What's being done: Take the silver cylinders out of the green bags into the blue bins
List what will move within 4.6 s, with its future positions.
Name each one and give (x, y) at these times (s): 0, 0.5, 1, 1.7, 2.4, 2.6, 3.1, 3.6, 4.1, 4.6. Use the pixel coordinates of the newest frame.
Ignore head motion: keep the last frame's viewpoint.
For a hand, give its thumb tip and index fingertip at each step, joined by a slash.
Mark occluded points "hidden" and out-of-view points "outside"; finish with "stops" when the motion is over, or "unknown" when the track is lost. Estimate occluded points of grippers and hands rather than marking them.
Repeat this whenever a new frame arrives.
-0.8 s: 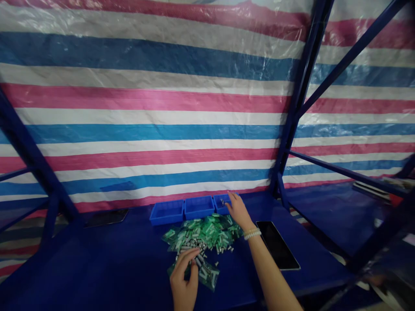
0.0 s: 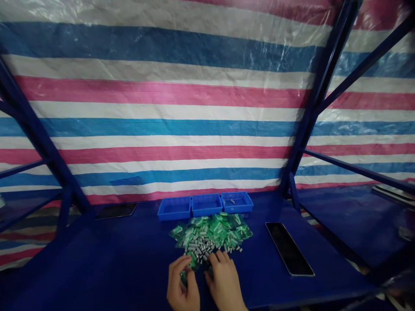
small silver cylinder: hidden hidden (214, 254) (217, 262) (232, 200) (232, 201) (233, 202) (233, 202) (233, 202) hidden
small silver cylinder: hidden hidden hidden hidden hidden hidden hidden (215, 266) (220, 254) (228, 199)
left hand: (188, 267)/(191, 260) (203, 261)/(209, 258) (210, 257)/(216, 256) (218, 265)/(217, 260) (199, 257)/(201, 252) (196, 258)/(198, 254) (191, 261)/(194, 256) (215, 272)/(216, 261) (208, 269)/(212, 257) (193, 267)/(193, 252)
right hand: (214, 270)/(208, 262) (230, 264)/(217, 259) (223, 261)/(220, 256) (218, 264)/(215, 264) (235, 204)/(231, 198) (231, 211)/(227, 205) (214, 257)/(212, 257) (215, 266)/(213, 267) (218, 253)/(218, 250) (228, 216)/(225, 212)

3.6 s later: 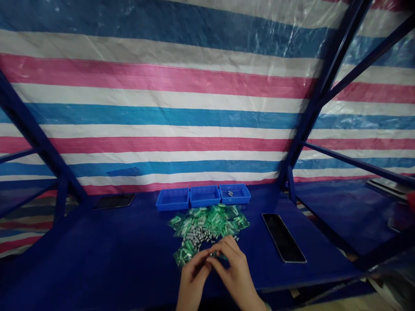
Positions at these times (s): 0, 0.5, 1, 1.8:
small silver cylinder: (211, 255) (217, 244) (226, 192) (226, 192)
left hand: (212, 261)/(213, 251) (205, 258)/(209, 247) (190, 256)/(190, 242) (175, 256)/(183, 253)
right hand: (212, 255)/(210, 257) (215, 243)/(215, 240) (225, 207)/(222, 204) (197, 252)/(195, 253)

